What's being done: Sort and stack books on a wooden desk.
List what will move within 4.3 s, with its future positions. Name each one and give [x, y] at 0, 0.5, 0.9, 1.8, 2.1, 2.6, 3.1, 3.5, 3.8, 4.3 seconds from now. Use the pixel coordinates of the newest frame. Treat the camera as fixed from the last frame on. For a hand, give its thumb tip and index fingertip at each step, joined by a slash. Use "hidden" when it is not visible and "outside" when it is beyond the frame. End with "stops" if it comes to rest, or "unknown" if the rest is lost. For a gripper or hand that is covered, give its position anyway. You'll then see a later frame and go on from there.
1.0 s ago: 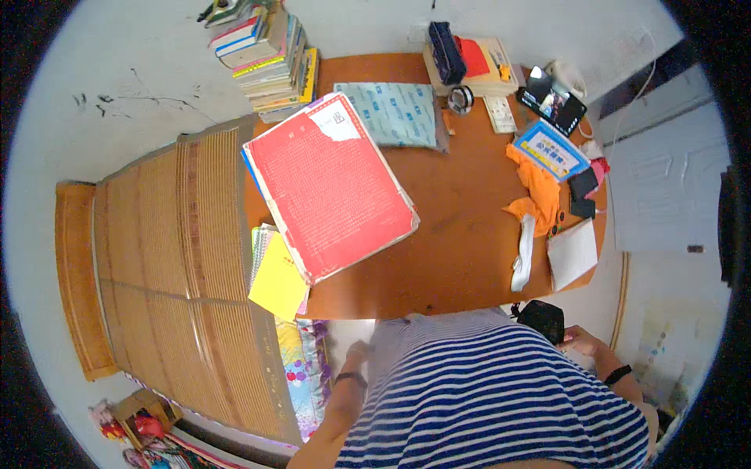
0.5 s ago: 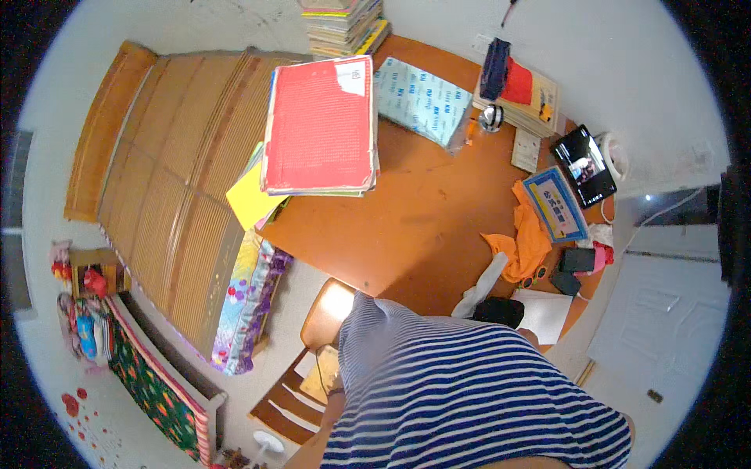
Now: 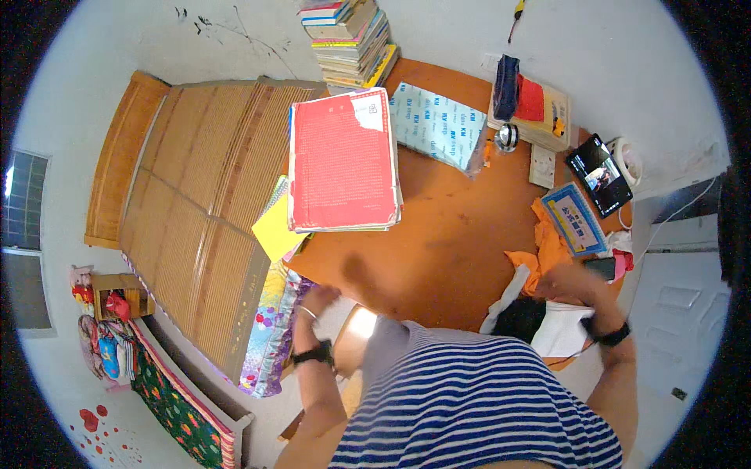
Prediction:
stack of books with red cover on top: [343, 162] [343, 162] [326, 178] [326, 173] [341, 175] [331, 171] [325, 169] [320, 168] stops
light blue plastic-wrapped paper pack: [438, 127] [438, 127] [438, 127] [438, 127] [438, 127] [438, 127] [411, 127] [423, 142] [432, 178] [451, 257]
left hand: [328, 302]/[330, 300] [267, 178]/[289, 177] [274, 211]/[287, 201] [299, 208]/[279, 188] [335, 218]/[285, 201] [334, 224]/[290, 197] unknown
right hand: [540, 298]/[539, 291] [367, 113]/[372, 113] [383, 164]/[373, 173] [385, 201]/[386, 187] [396, 216]/[394, 200] [416, 173]/[421, 163] [445, 180]/[436, 163] [438, 201]/[429, 183] [431, 242]/[429, 221] [483, 303]/[473, 291]

